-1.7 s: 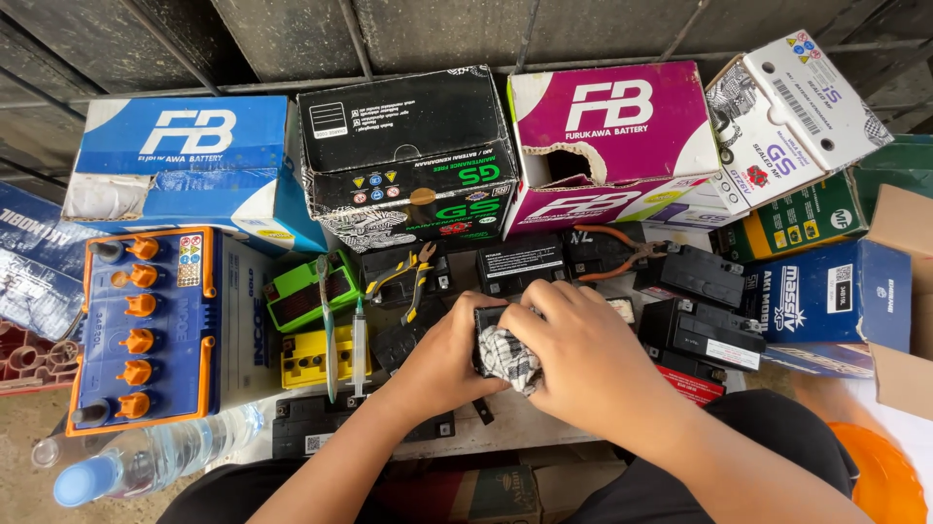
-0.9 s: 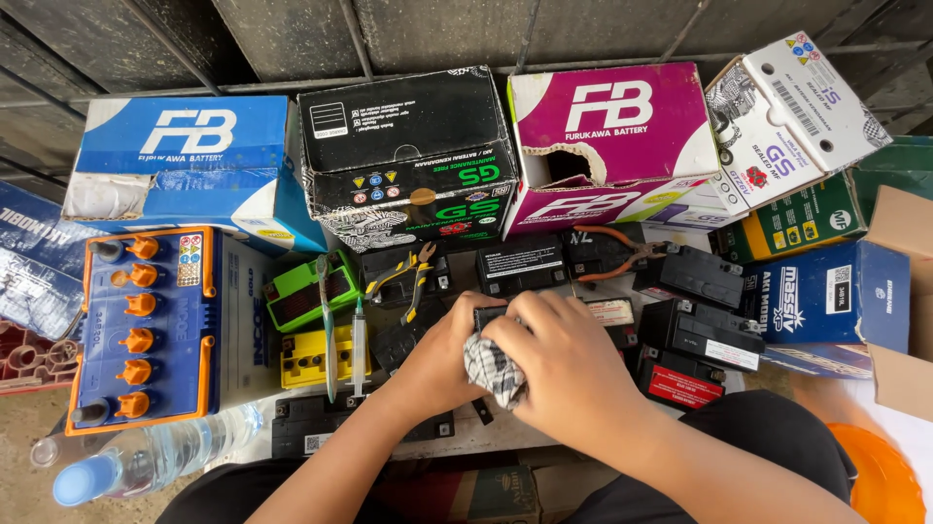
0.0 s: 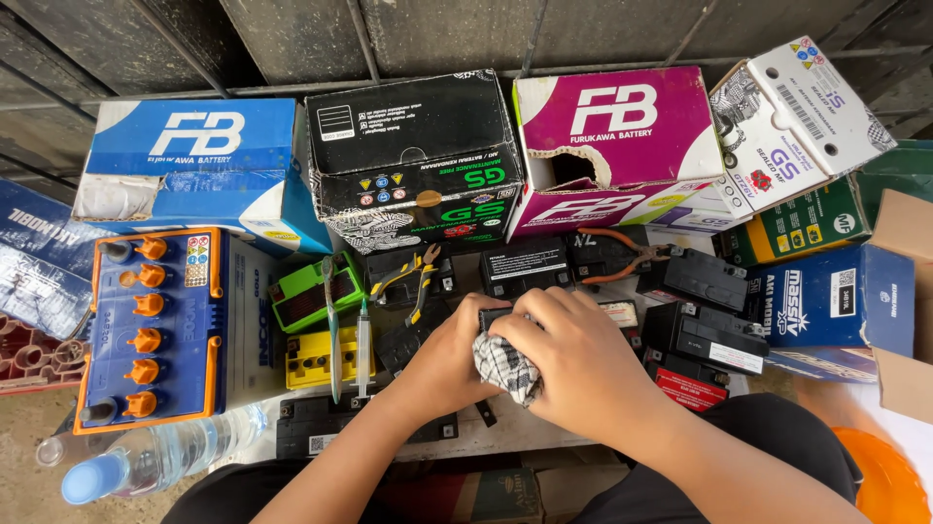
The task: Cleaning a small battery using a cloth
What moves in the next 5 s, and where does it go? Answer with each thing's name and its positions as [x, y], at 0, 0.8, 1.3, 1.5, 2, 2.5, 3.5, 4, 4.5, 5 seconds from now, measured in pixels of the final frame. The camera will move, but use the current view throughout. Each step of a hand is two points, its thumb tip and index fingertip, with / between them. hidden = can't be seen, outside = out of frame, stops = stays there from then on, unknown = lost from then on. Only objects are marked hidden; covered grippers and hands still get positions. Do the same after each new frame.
black and white checked cloth: [506, 365] [517, 355] [563, 367] [567, 360] [518, 337] [561, 357] [494, 355] [496, 345] [498, 336] [500, 338]
right hand: [522, 373]/[500, 337] [542, 371]/[513, 324] [573, 389]/[574, 358] [582, 380]/[586, 351] [529, 362]/[527, 312] [571, 378]/[577, 346] [498, 357]/[496, 326] [517, 351]/[501, 319] [522, 335]/[500, 308] [523, 336]/[500, 309]

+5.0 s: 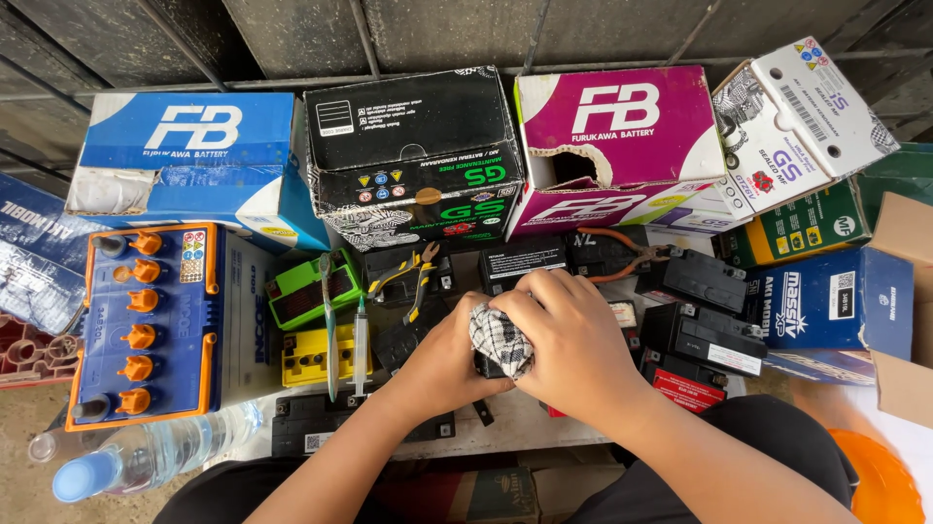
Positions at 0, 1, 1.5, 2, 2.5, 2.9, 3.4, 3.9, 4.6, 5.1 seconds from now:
black and white checked cloth: [500, 339] [516, 399] [544, 398] [542, 393] [501, 395] [491, 375] [497, 344] [511, 323] [515, 364] [538, 362]
left hand: [517, 387]/[491, 322] [510, 374]/[503, 310] [522, 384]/[504, 308] [514, 382]/[502, 310] [513, 369]/[500, 309] [510, 370]/[499, 315] [506, 377]/[499, 316] [519, 387]/[490, 322] [514, 383]/[501, 312] [520, 385]/[501, 307]
right hand: [522, 337]/[500, 310] [532, 404]/[528, 381] [550, 407]/[555, 380] [567, 411]/[537, 366] [507, 401]/[492, 364] [502, 377]/[486, 342] [507, 342]/[493, 312] [526, 330]/[513, 295] [540, 379]/[524, 341] [551, 382]/[547, 347]

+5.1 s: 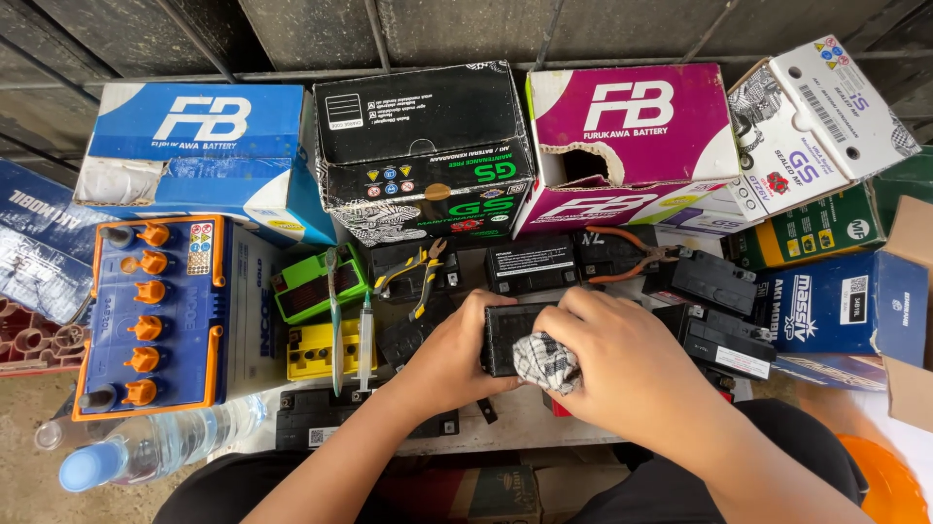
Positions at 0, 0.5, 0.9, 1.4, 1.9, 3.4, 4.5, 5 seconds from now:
black and white checked cloth: [545, 361] [546, 362] [536, 347] [554, 353] [524, 346] [526, 363] [526, 340] [592, 311]
left hand: [526, 384]/[509, 304] [525, 383]/[511, 307] [533, 385]/[511, 310] [533, 389]/[510, 310] [527, 383]/[511, 307] [517, 383]/[505, 309] [536, 380]/[525, 284] [541, 384]/[528, 295]
right hand: [558, 381]/[555, 346] [553, 385]/[560, 347] [541, 375]/[544, 326] [560, 373]/[564, 338] [540, 367]/[533, 326] [539, 380]/[531, 340] [546, 354]/[539, 312] [590, 333]/[599, 303]

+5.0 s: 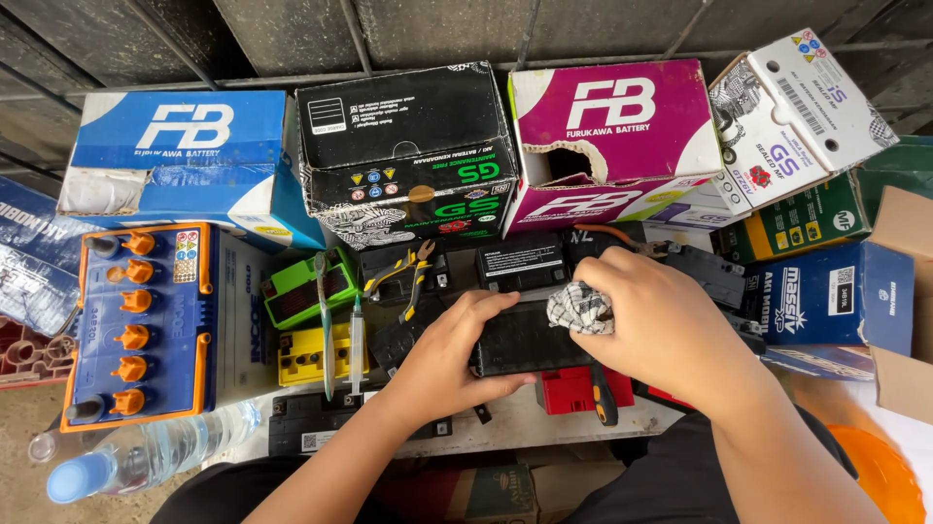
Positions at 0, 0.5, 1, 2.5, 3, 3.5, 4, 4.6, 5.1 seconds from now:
black and white checked cloth: [580, 309] [554, 307] [592, 294] [595, 283] [587, 285] [578, 285] [599, 274] [597, 275] [568, 315]
left hand: [531, 383]/[516, 295] [532, 381]/[515, 298] [520, 381]/[508, 304] [523, 380]/[506, 304] [523, 380]/[506, 307] [552, 379]/[543, 293] [571, 369]/[540, 290] [565, 386]/[533, 295] [531, 394]/[502, 302]
right hand: [579, 331]/[587, 301] [552, 328]/[560, 290] [586, 319]/[572, 280] [591, 311]/[569, 278] [586, 315]/[566, 284] [568, 307]/[556, 271] [574, 286]/[578, 248] [570, 291]/[571, 288] [549, 339]/[535, 304]

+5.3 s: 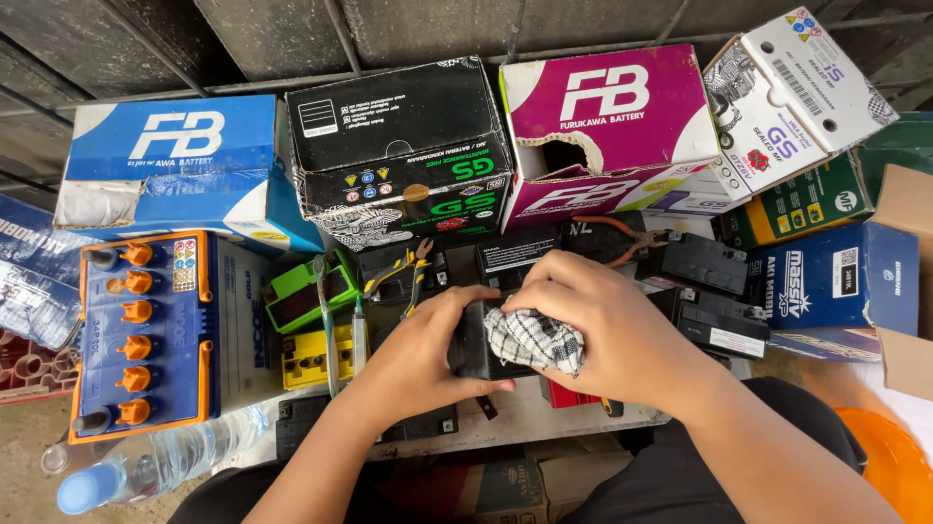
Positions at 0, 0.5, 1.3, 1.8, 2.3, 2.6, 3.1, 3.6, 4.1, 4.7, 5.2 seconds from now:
black and white checked cloth: [534, 341] [525, 341] [492, 334] [503, 353] [498, 391] [487, 329] [521, 358] [482, 326] [482, 326] [511, 315] [497, 315]
left hand: [510, 394]/[493, 297] [496, 394]/[472, 306] [501, 393]/[469, 317] [499, 395]/[474, 312] [487, 387]/[478, 313] [500, 392]/[468, 319] stops
right hand: [532, 362]/[508, 311] [513, 355]/[501, 311] [515, 333]/[482, 299] [525, 369]/[495, 319] [521, 399]/[486, 361] [504, 335]/[480, 295] [537, 378]/[514, 331] [502, 332]/[478, 296] [497, 331]/[472, 295] [515, 344]/[505, 291] [518, 331]/[495, 291]

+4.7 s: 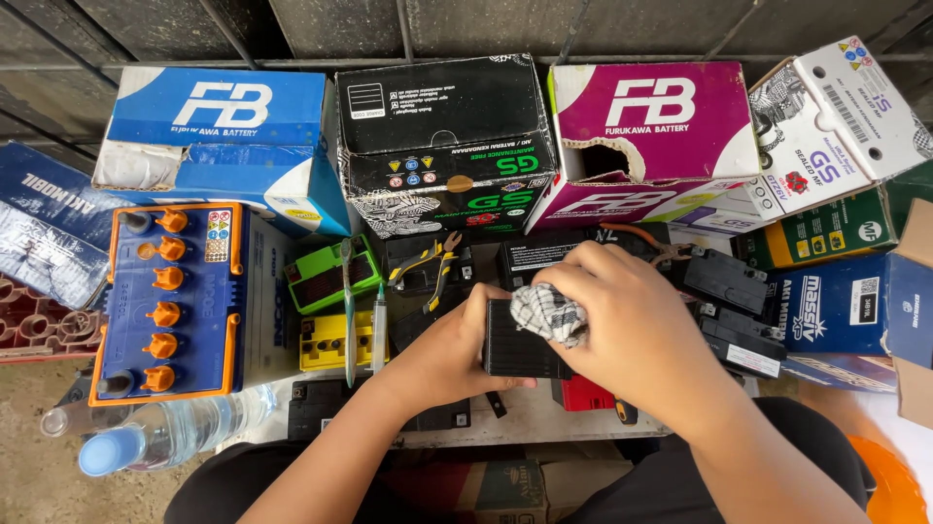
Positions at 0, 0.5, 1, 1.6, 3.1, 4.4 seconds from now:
black and white checked cloth: [548, 313] [535, 312] [569, 305] [493, 381] [499, 399] [543, 400]
left hand: [530, 390]/[508, 310] [532, 391]/[504, 309] [531, 391]/[511, 306] [518, 387]/[509, 309] [512, 382]/[513, 310] [521, 386]/[512, 310]
right hand: [549, 342]/[544, 289] [554, 329]/[535, 288] [585, 319]/[557, 275] [517, 384]/[486, 347] [517, 405]/[495, 372] [585, 415]/[554, 381]

